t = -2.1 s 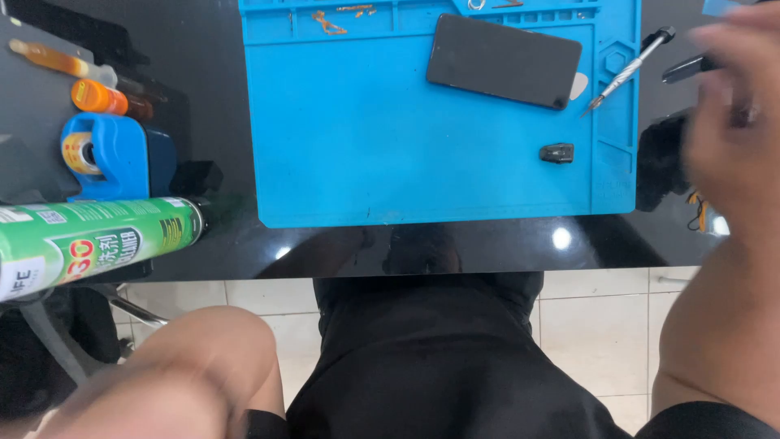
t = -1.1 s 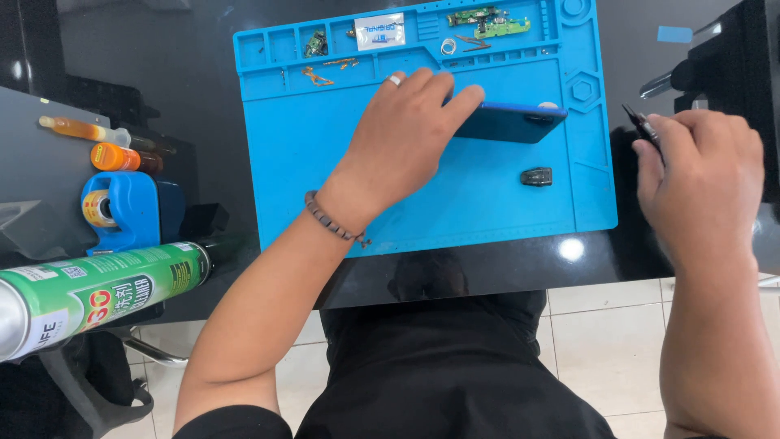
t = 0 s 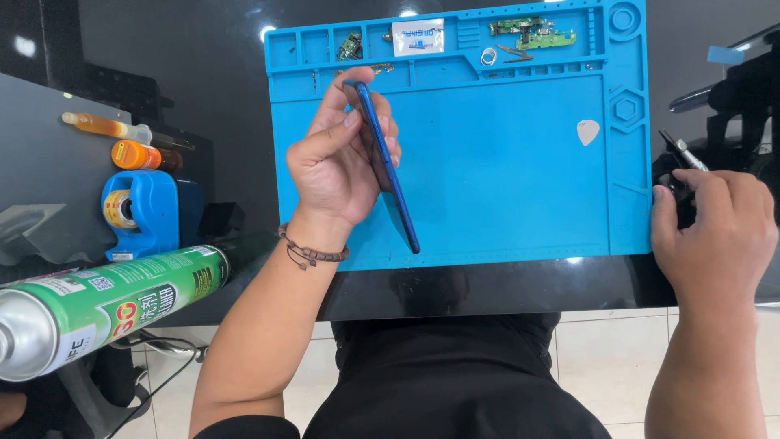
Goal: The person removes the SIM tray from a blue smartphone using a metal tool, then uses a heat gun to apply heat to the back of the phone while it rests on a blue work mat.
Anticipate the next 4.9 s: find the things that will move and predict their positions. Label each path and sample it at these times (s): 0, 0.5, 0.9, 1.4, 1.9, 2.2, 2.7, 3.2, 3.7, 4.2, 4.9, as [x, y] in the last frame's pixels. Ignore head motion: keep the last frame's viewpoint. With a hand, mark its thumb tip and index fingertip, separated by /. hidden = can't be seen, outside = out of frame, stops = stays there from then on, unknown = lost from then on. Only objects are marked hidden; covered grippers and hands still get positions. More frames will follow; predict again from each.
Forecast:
blue smartphone: [384, 165] [410, 197] [413, 150] [431, 133] [434, 128] [449, 138] [441, 138] [408, 132] [412, 144] [402, 129] [425, 151]
green circuit board: [546, 40] [546, 40] [546, 40] [546, 40] [546, 40] [546, 40] [546, 40] [539, 47] [541, 47] [530, 35] [545, 38]
left hand: [360, 117]/[372, 77] [388, 135]/[422, 121] [354, 125]/[408, 77] [403, 111]/[414, 82] [388, 111]/[405, 84] [404, 115]/[419, 89] [409, 117]/[429, 91] [378, 119]/[423, 86] [375, 124]/[426, 87] [367, 115]/[413, 70] [431, 141]/[413, 68]
right hand: [665, 185]/[684, 176] [442, 261]/[464, 144] [418, 243]/[436, 121] [422, 233]/[452, 130] [495, 100]/[530, 41] [486, 113]/[524, 52] [529, 83]/[563, 18] [569, 55]/[571, 33] [556, 67]/[530, 49] [537, 63]/[532, 34] [439, 212]/[437, 116]

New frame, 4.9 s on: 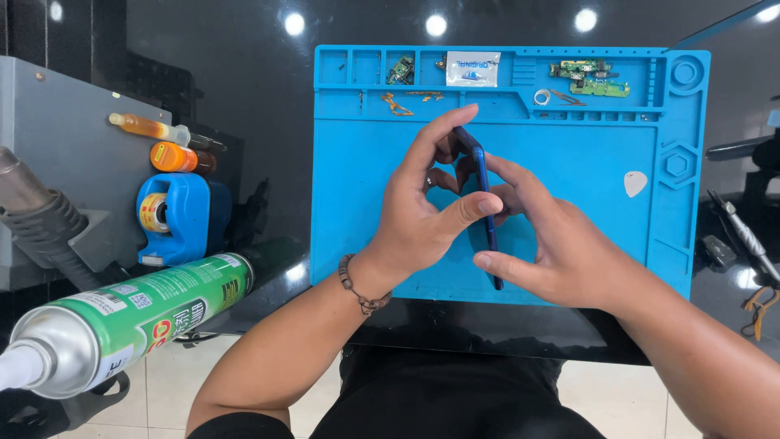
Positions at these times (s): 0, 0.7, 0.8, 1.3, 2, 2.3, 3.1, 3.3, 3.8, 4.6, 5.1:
blue smartphone: [480, 205] [515, 176] [521, 178] [524, 195] [527, 184] [530, 185] [507, 218] [506, 218] [502, 201] [508, 190] [503, 223]
long metal tweezers: [725, 22] [725, 22] [725, 22] [725, 22] [725, 22] [725, 22] [725, 22] [725, 22] [725, 22] outside [710, 22]
left hand: [490, 198]/[475, 115] [479, 184]/[470, 109] [487, 192]/[485, 122] [498, 198]/[497, 132] [491, 193]/[500, 133] [492, 191]/[500, 132] [519, 222]/[499, 120] [520, 219]/[502, 119] [520, 214]/[515, 133] [526, 208]/[518, 134] [522, 216]/[515, 132]
right hand: [479, 259]/[486, 159] [549, 186]/[530, 158] [551, 184]/[540, 142] [536, 197]/[530, 145] [533, 196]/[550, 137] [535, 201]/[563, 140] [515, 256]/[512, 154] [514, 255]/[510, 149] [622, 104]/[628, 86] [681, 59]/[701, 33] [703, 10]/[700, 26]

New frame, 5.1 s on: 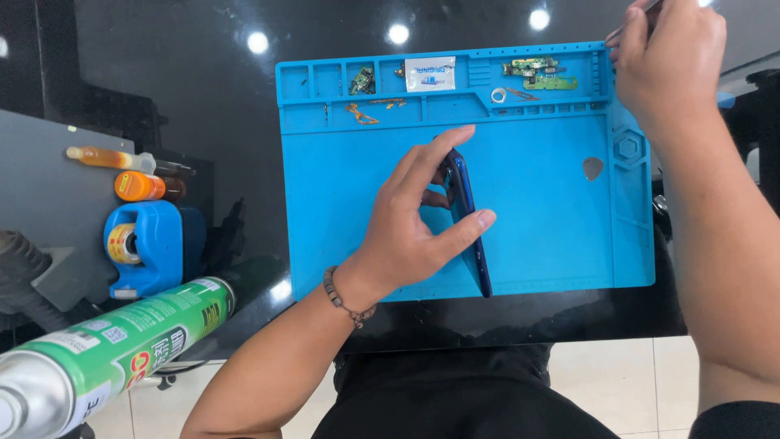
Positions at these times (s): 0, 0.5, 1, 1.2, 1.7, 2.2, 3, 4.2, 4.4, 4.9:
long metal tweezers: [636, 21] [658, 84] [613, 176] [599, 194] [597, 202] [600, 209] [600, 283] [687, 53] [648, 51] [633, 65]
left hand: [486, 215]/[471, 136] [488, 215]/[468, 130] [497, 228]/[469, 125] [499, 234]/[472, 129] [499, 237]/[472, 135] [502, 239]/[472, 137] [507, 241]/[478, 139] [489, 222]/[469, 134] [484, 219]/[468, 132] [476, 213]/[455, 124]
right hand: [631, 10]/[630, 24] [594, 107]/[586, 102] [517, 203]/[532, 182] [514, 204]/[522, 188] [516, 202]/[534, 195] [506, 205]/[534, 197] [501, 222]/[501, 227] [648, 63]/[656, 77] [620, 86]/[660, 112] [598, 107]/[635, 92]

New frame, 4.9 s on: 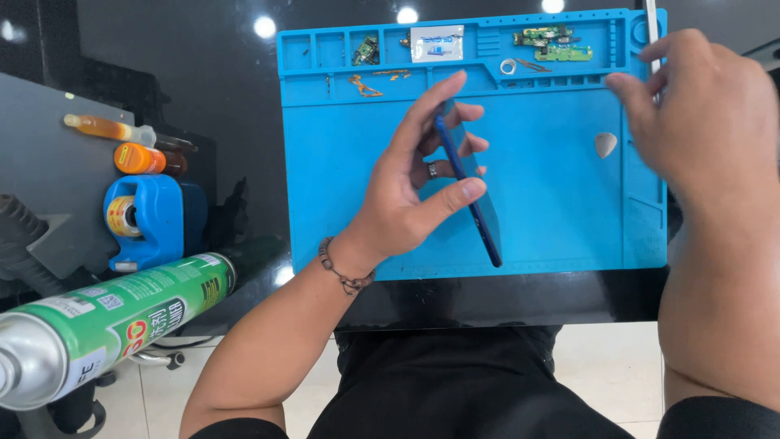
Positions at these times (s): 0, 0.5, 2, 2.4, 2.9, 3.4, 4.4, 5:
blue smartphone: [469, 183] [433, 152] [471, 121] [475, 113] [482, 107] [491, 99] [471, 175] [486, 180]
long metal tweezers: [652, 30] [652, 48] stops
SIM tray: hidden hidden hidden [433, 126] [432, 125] [426, 119] [356, 128] [366, 134]
left hand: [480, 182]/[459, 87] [460, 169]/[423, 73] [417, 135]/[404, 111] [425, 124]/[426, 129] [424, 125]/[422, 134] [418, 120]/[412, 129] [377, 120]/[385, 103] [464, 231]/[447, 185]
right hand: [613, 77]/[653, 60] [449, 224]/[476, 121] [463, 186]/[518, 95] [467, 180]/[525, 89] [474, 174]/[530, 83] [479, 168]/[538, 76] [500, 189]/[472, 184] [479, 218]/[482, 165]

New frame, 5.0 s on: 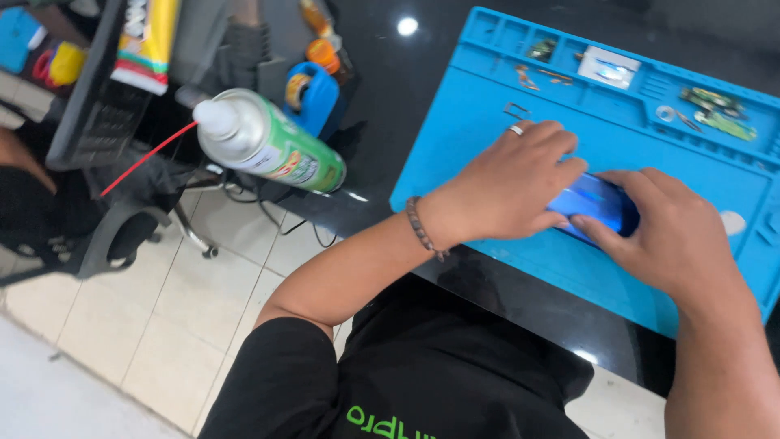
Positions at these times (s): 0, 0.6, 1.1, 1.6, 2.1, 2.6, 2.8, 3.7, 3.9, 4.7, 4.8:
blue smartphone: [590, 205] [573, 187] [561, 198] stops
green spray can: [271, 144] [271, 144] [271, 144] [339, 106] [390, 18] [395, 35] stops
black heat gun: [246, 51] [246, 51] [246, 51] [260, 93] [262, 93] [234, 98] [239, 146] [738, 249] [724, 230] [703, 167] [692, 147]
left hand: [564, 224]/[574, 175] [253, 255]/[255, 246] [253, 184]/[223, 165] [263, 167]/[226, 136] [252, 159]/[233, 132] [230, 161]/[199, 132] [242, 221]/[232, 193] [507, 93]/[599, 118] [501, 92]/[593, 121] [488, 62]/[554, 83] [495, 69]/[555, 90]
right hand: [580, 223]/[603, 180] [569, 232]/[596, 162] [362, 235]/[371, 149] [348, 158]/[362, 95] [390, 58]/[417, 10] [454, 103]/[448, 59] [397, 197]/[378, 202] outside [770, 259]/[762, 219] [672, 143]/[678, 144] [647, 126]/[652, 129]

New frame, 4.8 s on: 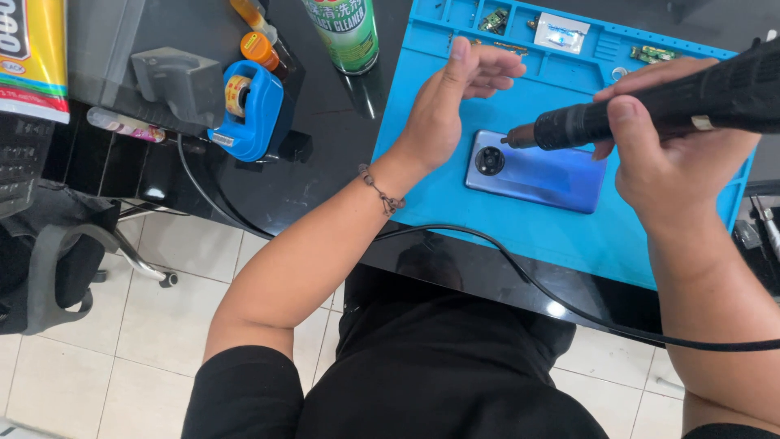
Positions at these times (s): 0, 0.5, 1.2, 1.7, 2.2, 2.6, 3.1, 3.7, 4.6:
black heat gun: [658, 110] [679, 100] [742, 172] [665, 160] [688, 180] [724, 185] [677, 104] [629, 153] [680, 103]
left hand: [457, 52]/[518, 67] [466, 63]/[518, 81] [501, 133]/[498, 104] [489, 50]/[493, 64] [488, 61]/[483, 85] [489, 62]/[484, 85] [480, 57]/[489, 77] [481, 62]/[465, 94] [484, 63]/[468, 96]
right hand: [617, 95]/[620, 96] [669, 74]/[664, 88] [745, 142]/[733, 156] [572, 161]/[584, 157] [639, 167]/[645, 172] [753, 158]/[733, 167] [657, 79]/[657, 89] [567, 148]/[576, 154] [661, 81]/[660, 87]

